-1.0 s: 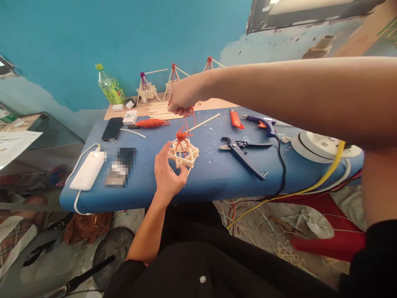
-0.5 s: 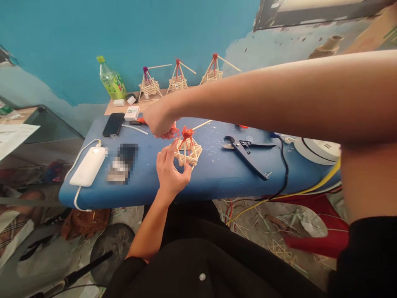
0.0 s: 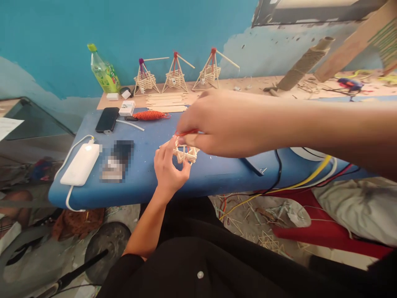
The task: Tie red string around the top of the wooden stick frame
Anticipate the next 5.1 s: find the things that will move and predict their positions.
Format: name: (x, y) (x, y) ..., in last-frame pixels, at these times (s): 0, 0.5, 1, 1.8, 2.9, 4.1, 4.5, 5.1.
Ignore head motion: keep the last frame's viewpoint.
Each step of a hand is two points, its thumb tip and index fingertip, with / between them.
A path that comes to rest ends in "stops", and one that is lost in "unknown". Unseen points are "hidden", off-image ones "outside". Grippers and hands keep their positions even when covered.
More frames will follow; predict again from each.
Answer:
wooden stick pyramid frame: (185, 153) (187, 145) (185, 146) (186, 147) (187, 145) (183, 142) (188, 147) (187, 147)
red string: (184, 132) (197, 137) (194, 139) (200, 139) (202, 124) (190, 130) (200, 141) (195, 139)
left hand: (182, 160)/(178, 140) (189, 156)/(177, 135) (186, 157)/(177, 134) (184, 159)/(178, 135) (182, 159)/(177, 135) (185, 159)/(178, 139) (183, 160)/(178, 135) (194, 159)/(172, 134)

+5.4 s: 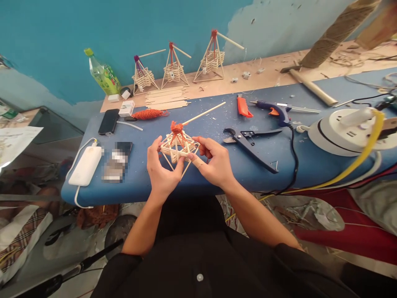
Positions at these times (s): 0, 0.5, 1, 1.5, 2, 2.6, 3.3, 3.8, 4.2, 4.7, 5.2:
red string: (188, 137) (187, 137) (188, 137) (188, 139) (192, 143) (192, 142) (193, 145) (191, 141) (196, 139) (208, 134) (187, 138)
left hand: (184, 157)/(162, 137) (180, 158)/(171, 144) (182, 159)/(173, 142) (181, 154)/(172, 141) (182, 154)/(174, 139) (182, 153)/(174, 140) (184, 157)/(167, 139) (166, 143)/(165, 127) (176, 132)/(183, 128) (181, 130)/(182, 129) (181, 132)/(184, 128)
right hand: (187, 154)/(189, 141) (188, 157)/(190, 142) (189, 157)/(190, 143) (188, 156)/(189, 146) (195, 149)/(194, 148) (195, 148)/(193, 150) (194, 149)/(193, 152) (195, 147)/(195, 150) (204, 140)/(203, 142) (227, 125)/(233, 119) (187, 144)/(186, 145)

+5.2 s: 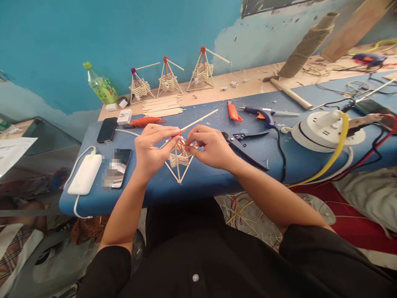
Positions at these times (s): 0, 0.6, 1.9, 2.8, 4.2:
wooden stick pyramid frame: (179, 155) (179, 154) hidden (179, 157) (167, 161)
red string: (185, 142) (197, 127) hidden (190, 142) (161, 150)
left hand: (180, 136)/(182, 133) (177, 136)/(181, 133) (176, 145)/(174, 137) (181, 137)/(179, 138) (171, 161)/(166, 152)
right hand: (186, 148)/(185, 149) (214, 115)/(220, 114) (143, 172)/(146, 181) (198, 133)/(206, 134) (162, 162)/(162, 169)

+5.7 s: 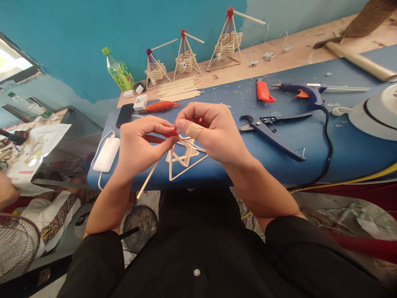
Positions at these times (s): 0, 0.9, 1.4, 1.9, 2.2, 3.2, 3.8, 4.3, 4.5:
wooden stick pyramid frame: (183, 153) (183, 154) (179, 155) (170, 164) (174, 159) (183, 154) (182, 154) (177, 154) (176, 155)
red string: (177, 132) (179, 131) (172, 133) (175, 139) (178, 144) (178, 139) (176, 140) (177, 148) (177, 149)
left hand: (185, 137)/(176, 134) (182, 138)/(177, 137) (174, 142)/(164, 134) (170, 139)/(164, 139) (174, 145)/(173, 140) (172, 143)/(172, 142) (175, 142)/(171, 143) (173, 141)/(171, 145) (171, 141)/(171, 145)
right hand: (175, 123)/(179, 130) (180, 126)/(189, 124) (163, 114)/(167, 114) (162, 139)/(174, 153) (187, 161)/(187, 170) (177, 143)/(176, 135) (172, 141)/(176, 138) (179, 166)/(187, 146) (176, 173)/(182, 154)

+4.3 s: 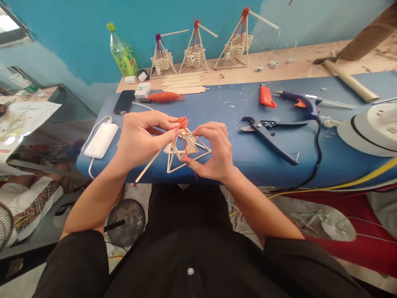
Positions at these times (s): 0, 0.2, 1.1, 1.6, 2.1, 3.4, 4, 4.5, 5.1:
wooden stick pyramid frame: (183, 144) (183, 144) (181, 146) (181, 147) (181, 146) (185, 142) (180, 146) (181, 147) (188, 132)
red string: (185, 137) (185, 138) (185, 134) (184, 132) (184, 131) (183, 132) (184, 126) (185, 126) (189, 113)
left hand: (182, 129)/(179, 133) (179, 129)/(179, 133) (180, 129)/(179, 133) (181, 128)/(179, 133) (180, 130)/(181, 131) (170, 133)/(177, 130) (173, 152)/(173, 132) (177, 162)/(177, 137) (177, 146)/(184, 134)
right hand: (182, 157)/(193, 138) (177, 166)/(185, 146) (178, 160)/(176, 145) (180, 161)/(176, 136) (183, 156)/(180, 137) (185, 157)/(196, 143) (195, 135)/(186, 138) (195, 130)/(187, 133) (187, 111)/(183, 118)

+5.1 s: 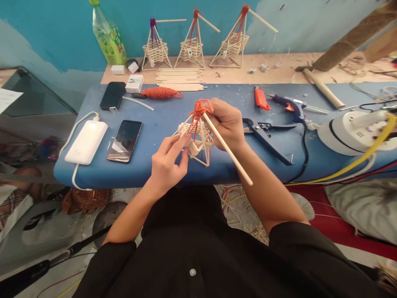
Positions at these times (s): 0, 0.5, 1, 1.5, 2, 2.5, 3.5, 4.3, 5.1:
wooden stick pyramid frame: (197, 135) (200, 130) (201, 124) (200, 124) (200, 124) (199, 124) (197, 126) stops
red string: (198, 114) (204, 113) (204, 110) (204, 110) (204, 109) (203, 108) (203, 106) (201, 109) (204, 111)
left hand: (183, 150)/(192, 137) (193, 137)/(196, 134) (191, 135)/(195, 133) (190, 134)/(193, 133) (191, 134)/(193, 132) (189, 134)/(192, 131) (194, 135)/(187, 109) (194, 134)/(188, 119) (192, 135)/(193, 116)
right hand: (200, 112)/(191, 119) (205, 126)/(194, 114) (201, 131)/(198, 107) (207, 129)/(198, 108) (208, 130)/(197, 107) (201, 135)/(198, 106) (202, 132)/(197, 104) (205, 128)/(204, 116) (207, 125)/(203, 120)

